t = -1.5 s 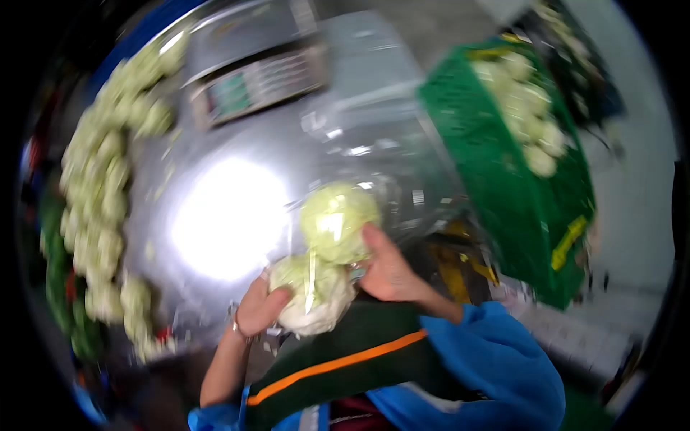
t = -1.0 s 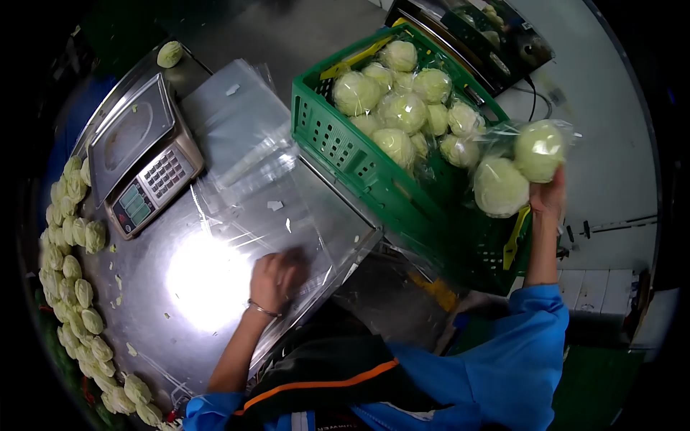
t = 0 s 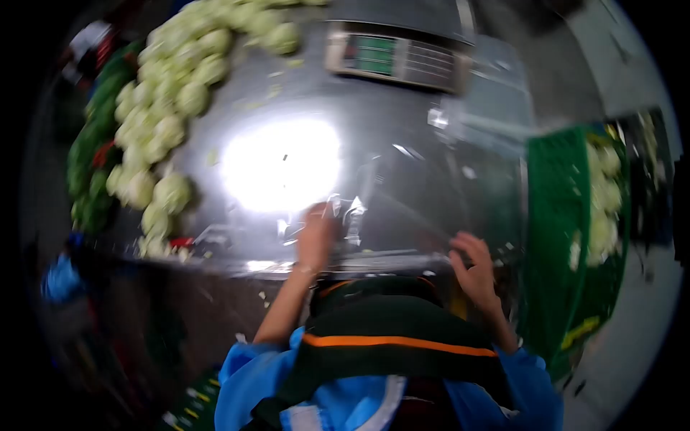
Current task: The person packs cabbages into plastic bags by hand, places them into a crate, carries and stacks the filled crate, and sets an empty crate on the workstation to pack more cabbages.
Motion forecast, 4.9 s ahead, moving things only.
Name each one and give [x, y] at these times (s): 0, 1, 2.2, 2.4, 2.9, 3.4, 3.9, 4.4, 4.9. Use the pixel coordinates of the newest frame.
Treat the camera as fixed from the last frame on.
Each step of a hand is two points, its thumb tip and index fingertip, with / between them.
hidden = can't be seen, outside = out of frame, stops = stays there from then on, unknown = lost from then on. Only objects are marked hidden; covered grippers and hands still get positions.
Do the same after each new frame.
pale green cabbage: [157, 220] [259, 203] [287, 191] [279, 188] [320, 14] outside stops
clear plastic bag: [350, 221] [249, 220] [286, 187] [280, 183] outside outside outside outside outside
left hand: [328, 223]/[331, 209] [229, 227]/[204, 187] [274, 241]/[255, 205] [247, 223]/[228, 186] outside outside outside outside outside
right hand: [454, 256]/[455, 241] [279, 172]/[264, 184] [307, 187]/[307, 155] [291, 157]/[292, 150] outside [510, 45]/[537, 38] outside outside outside

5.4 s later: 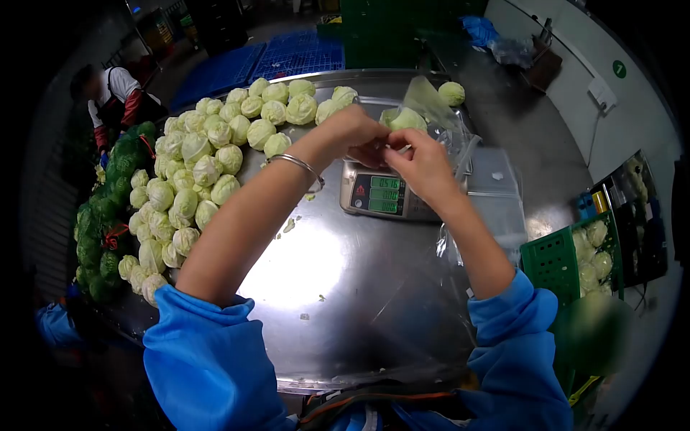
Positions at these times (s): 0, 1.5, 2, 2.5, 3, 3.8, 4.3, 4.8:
pale green cabbage: [405, 125] [365, 320] [342, 371] [348, 354] [602, 331] hidden hidden hidden
clear plastic bag: [428, 127] [374, 308] [344, 372] [353, 355] [602, 329] hidden hidden hidden
clear plastic bag: hidden hidden hidden hidden [505, 354] [356, 323] [308, 313] [308, 313]
left hand: [391, 135]/[382, 146] [295, 268]/[306, 281] [309, 363]/[308, 370] [336, 349]/[341, 339] [504, 367]/[523, 352] [369, 335]/[366, 335] [182, 315]/[162, 318] [147, 298]/[140, 291]
right hand: [387, 150]/[390, 143] [442, 255]/[439, 272] [376, 369]/[384, 374] [408, 357]/[391, 338] [604, 354]/[602, 338] [576, 279]/[583, 270] [271, 292]/[261, 281] [240, 307]/[237, 299]

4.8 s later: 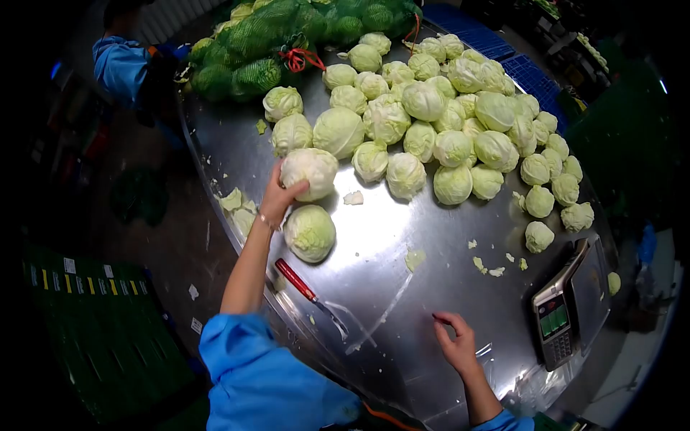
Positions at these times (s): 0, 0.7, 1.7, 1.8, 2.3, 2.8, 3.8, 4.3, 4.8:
whitish cabbage: [308, 173] [603, 302] [602, 308] [602, 308] [602, 306] [532, 409] [460, 381] [448, 353] [448, 353]
clear plastic bag: [394, 345] [394, 345] [394, 345] [394, 345] [394, 345] [394, 345] [448, 351] [445, 362] [432, 340]
large oval cabbage: [339, 131] [346, 129] [346, 191] [372, 232] [594, 295] [603, 274] stops
left hand: [314, 190]/[293, 156] [351, 151]/[356, 105] [346, 189]/[350, 164] [366, 237]/[391, 225] [606, 321]/[613, 282] [584, 334]/[597, 317] [450, 411]/[482, 396] [447, 404]/[467, 391] [420, 412]/[414, 410]
right hand: [439, 327]/[439, 313] [612, 302]/[607, 299] [558, 405]/[564, 402] [569, 391]/[575, 388] [601, 309]/[618, 304] [550, 422]/[548, 400] [482, 400]/[510, 390] [500, 410]/[500, 406] outside

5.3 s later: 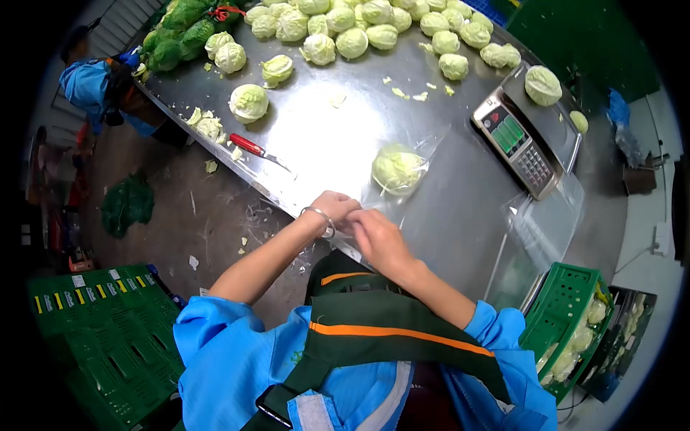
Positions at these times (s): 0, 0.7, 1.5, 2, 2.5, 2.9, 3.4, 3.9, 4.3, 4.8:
whitish cabbage: [397, 169] [397, 169] [393, 169] [409, 213] [386, 243] [398, 244] [565, 378] [509, 393] [517, 393] [517, 393]
clear plastic bag: [397, 178] [405, 189] [408, 184] [419, 217] [383, 244] [395, 244] [562, 388] [509, 394] [517, 395] [517, 395]
left hand: [358, 205]/[357, 212] [342, 202]/[345, 214] [355, 181]/[357, 176] [376, 163]/[378, 170] [358, 213]/[352, 218] [397, 235]/[409, 215] [515, 296]/[525, 294] [538, 248]/[549, 242] [540, 238]/[539, 235] [516, 235]/[521, 236]
right hand: [358, 227]/[355, 220] [514, 316]/[506, 325] [452, 164]/[452, 159] [526, 213]/[521, 210] [425, 242]/[425, 248] [431, 244]/[437, 226] [574, 386]/[580, 369] [518, 403]/[510, 402] [503, 327]/[520, 326] [451, 383]/[444, 377]

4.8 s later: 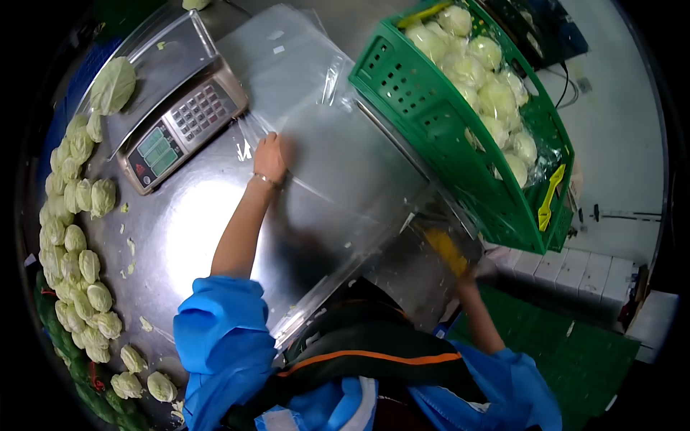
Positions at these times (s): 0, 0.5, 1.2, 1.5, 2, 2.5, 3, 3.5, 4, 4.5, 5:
large oval cabbage: [112, 85] [112, 85] [112, 85] [114, 87] [145, 80] [240, 320] [187, 339] [182, 332] stops
clear plastic bag: [296, 124] [289, 151] [182, 317] [165, 329] [191, 304] [192, 350] [179, 361] [177, 378] [176, 378] [170, 381] [170, 373]
left hand: [282, 150]/[288, 139] [312, 171]/[306, 158] [203, 339]/[201, 334] [197, 337]/[186, 330] [245, 304]/[234, 296] [245, 341]/[221, 336] [183, 383]/[158, 379] [208, 392]/[219, 389] [204, 392]/[204, 383] [196, 409]/[203, 400] [191, 366]/[184, 367]
right hand: [455, 259]/[446, 256] [435, 274]/[429, 272] [314, 170]/[295, 184] [86, 95]/[123, 43] [129, 63]/[125, 83] [240, 342]/[230, 301] [178, 337]/[182, 333] [204, 413]/[198, 408] [209, 409]/[203, 401] [366, 287]/[365, 281] [160, 342]/[159, 341]

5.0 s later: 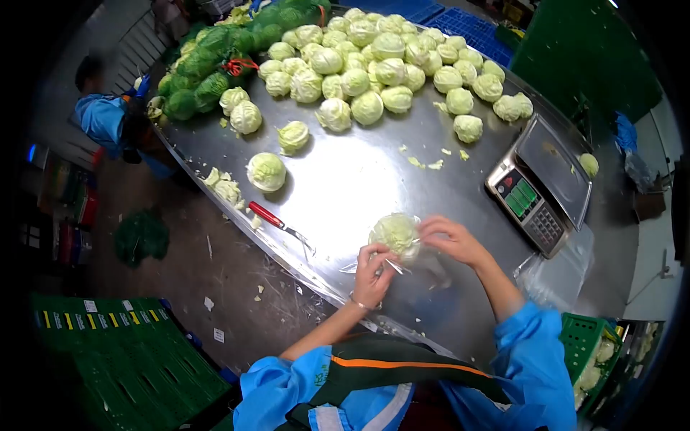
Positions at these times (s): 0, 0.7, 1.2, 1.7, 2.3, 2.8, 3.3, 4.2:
large oval cabbage: [395, 237] [397, 312] [424, 299] [562, 426] outside hidden hidden hidden
clear plastic bag: [397, 246] [405, 312] [450, 313] [569, 430] outside hidden hidden hidden
round green cabbage: [266, 171] [266, 171] [266, 171] [266, 171] [266, 171] [266, 171] [266, 171] [294, 182]
pale leafy cabbage: hidden hidden hidden hidden hidden [286, 172] [243, 170] [444, 171]
left hand: [394, 265]/[392, 257] [387, 283]/[381, 292] [429, 307]/[432, 301] [507, 353]/[510, 349] [511, 333]/[510, 330] [450, 285]/[453, 279] [276, 180]/[238, 168] [299, 191]/[287, 164]
right hand: [433, 239]/[427, 234] [440, 314]/[441, 314] [478, 322]/[471, 307] outside/[572, 423] outside [540, 422]/[545, 421] [520, 280]/[519, 269] [456, 169]/[458, 163]

